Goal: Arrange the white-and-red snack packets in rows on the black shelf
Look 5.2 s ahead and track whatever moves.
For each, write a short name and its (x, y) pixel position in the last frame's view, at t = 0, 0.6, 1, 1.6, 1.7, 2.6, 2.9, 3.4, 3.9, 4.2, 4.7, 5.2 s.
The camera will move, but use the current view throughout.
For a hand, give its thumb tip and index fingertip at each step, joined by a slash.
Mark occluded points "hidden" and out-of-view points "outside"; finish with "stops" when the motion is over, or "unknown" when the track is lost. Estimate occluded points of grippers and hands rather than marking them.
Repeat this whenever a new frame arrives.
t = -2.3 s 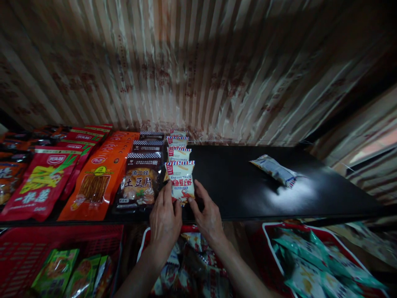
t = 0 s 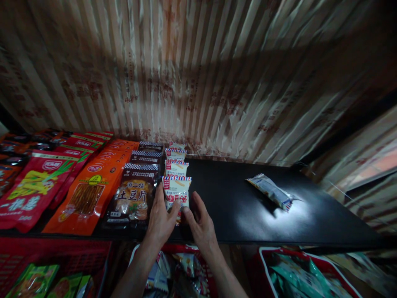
left hand: (175, 199)/(161, 183) (175, 200)/(162, 184) (176, 200)/(165, 184) (176, 200)/(162, 184) (176, 200)/(163, 185) (177, 202)/(163, 185) (177, 203)/(163, 185) (177, 202)/(163, 185) (176, 203)/(163, 184) (175, 202)/(162, 185) (176, 203)/(164, 185) (178, 209)/(171, 188)
right hand: (187, 208)/(194, 193) (183, 203)/(188, 188) (184, 203)/(188, 189) (184, 203)/(191, 187) (185, 203)/(192, 187) (186, 205)/(190, 188) (186, 207)/(190, 189) (184, 206)/(189, 188) (184, 207)/(189, 188) (183, 207)/(188, 189) (184, 208)/(189, 189) (195, 208)/(197, 192)

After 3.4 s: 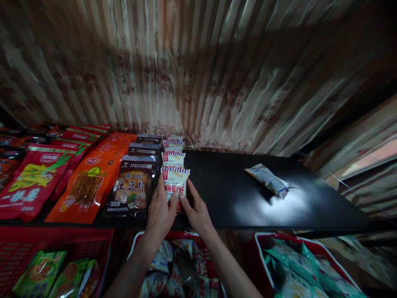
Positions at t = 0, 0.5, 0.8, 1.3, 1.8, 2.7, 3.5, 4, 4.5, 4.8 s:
white-and-red snack packet: (175, 187) (175, 186) (175, 187) (176, 186) (178, 191) (183, 206) stops
white-and-red snack packet: hidden hidden hidden hidden hidden hidden outside (200, 254) (199, 221) (202, 225)
left hand: (174, 191)/(161, 175) (174, 191)/(161, 175) (173, 191)/(161, 175) (174, 192)/(162, 175) (176, 197)/(169, 177) (191, 284)/(190, 271) (189, 276)/(187, 263) (180, 220)/(180, 226) (181, 210)/(178, 210) (177, 206)/(175, 208)
right hand: (182, 195)/(187, 177) (181, 196)/(187, 178) (181, 195)/(186, 178) (182, 197)/(187, 179) (192, 196)/(194, 181) (193, 279)/(183, 274) (199, 264)/(189, 260) (227, 246)/(203, 225) (224, 249)/(211, 234) (225, 250)/(214, 237)

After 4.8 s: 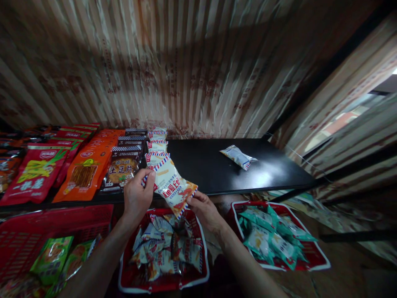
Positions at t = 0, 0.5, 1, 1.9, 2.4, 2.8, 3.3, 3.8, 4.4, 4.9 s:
white-and-red snack packet: (173, 185) (177, 189) (177, 178) (192, 197) (191, 195) (186, 196) (184, 201) (177, 194) (183, 191) (176, 183)
left hand: (153, 173)/(154, 177) (156, 174)/(156, 179) (177, 184)/(175, 177) (190, 209)/(186, 189) (191, 206)/(188, 193) (187, 195)/(184, 186) (181, 188)/(182, 186) (171, 181)/(171, 186) (181, 190)/(179, 183) (173, 180)/(172, 175)
right hand: (188, 199)/(184, 194) (195, 201)/(192, 193) (191, 195)/(191, 190) (204, 181)/(200, 181) (202, 177)/(203, 179) (197, 176)/(197, 179) (194, 179)/(194, 182) (192, 182)/(187, 178) (194, 180)/(192, 179) (191, 185)/(187, 177)

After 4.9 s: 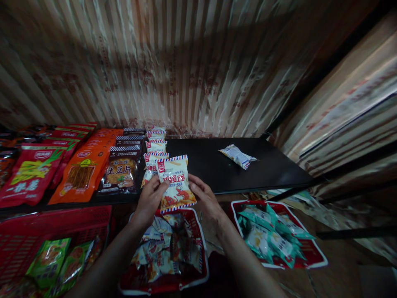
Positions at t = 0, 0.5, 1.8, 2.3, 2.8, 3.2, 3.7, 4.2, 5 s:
white-and-red snack packet: (176, 183) (174, 180) (176, 173) (177, 171) (177, 171) (172, 174) (167, 173) (168, 174) (178, 175)
left hand: (172, 180)/(171, 175) (172, 178)/(171, 174) (172, 181)/(167, 173) (174, 180)/(167, 171) (172, 181)/(168, 171) (171, 176)/(168, 171) (168, 175)/(165, 170) (165, 175)/(161, 168) (169, 179)/(168, 169)
right hand: (191, 185)/(186, 177) (188, 187)/(185, 178) (186, 187)/(187, 173) (177, 192)/(177, 192) (175, 194)/(176, 196) (171, 200)/(170, 204) (189, 184)/(186, 186) (188, 186)/(189, 190) (185, 201)/(185, 204)

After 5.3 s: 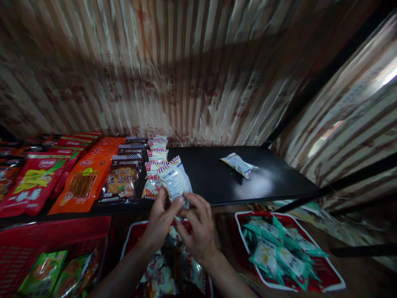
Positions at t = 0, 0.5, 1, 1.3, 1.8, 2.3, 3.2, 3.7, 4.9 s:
white-and-red snack packet: (177, 182) (171, 187) (173, 189) (170, 191) (165, 193) (176, 214) (189, 200) (188, 199) (172, 182)
left hand: (181, 197)/(178, 185) (171, 190)/(167, 179) (164, 183)/(165, 178) (154, 177)/(160, 181) (152, 177)/(157, 181) (173, 190)/(171, 203) (183, 211)/(181, 200) (183, 209)/(179, 199) (169, 192)/(168, 186)
right hand: (180, 217)/(177, 215) (194, 199)/(194, 198) (182, 205)/(184, 201) (179, 209)/(181, 203) (186, 202)/(182, 198) (192, 195)/(190, 199) (204, 185)/(202, 186) (203, 185)/(201, 186) (189, 196)/(184, 190)

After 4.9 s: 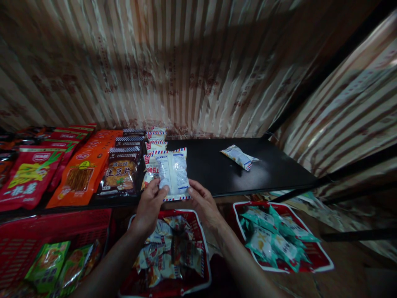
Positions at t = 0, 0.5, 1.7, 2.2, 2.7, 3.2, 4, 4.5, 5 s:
white-and-red snack packet: (172, 175) (179, 179) (181, 183) (182, 183) (186, 178) (193, 175) (187, 174) (188, 176) (189, 176)
left hand: (169, 184)/(168, 178) (177, 191)/(174, 184) (181, 197)/(177, 185) (183, 200)/(178, 189) (180, 195)/(183, 186) (172, 188)/(173, 180) (177, 188)/(173, 187) (180, 193)/(175, 191) (182, 191)/(178, 190)
right hand: (189, 188)/(185, 182) (191, 187)/(187, 180) (194, 184)/(186, 189) (195, 188)/(193, 183) (192, 199)/(196, 174) (199, 186)/(197, 177) (190, 188)/(189, 179) (197, 183)/(190, 180) (196, 182)/(191, 180)

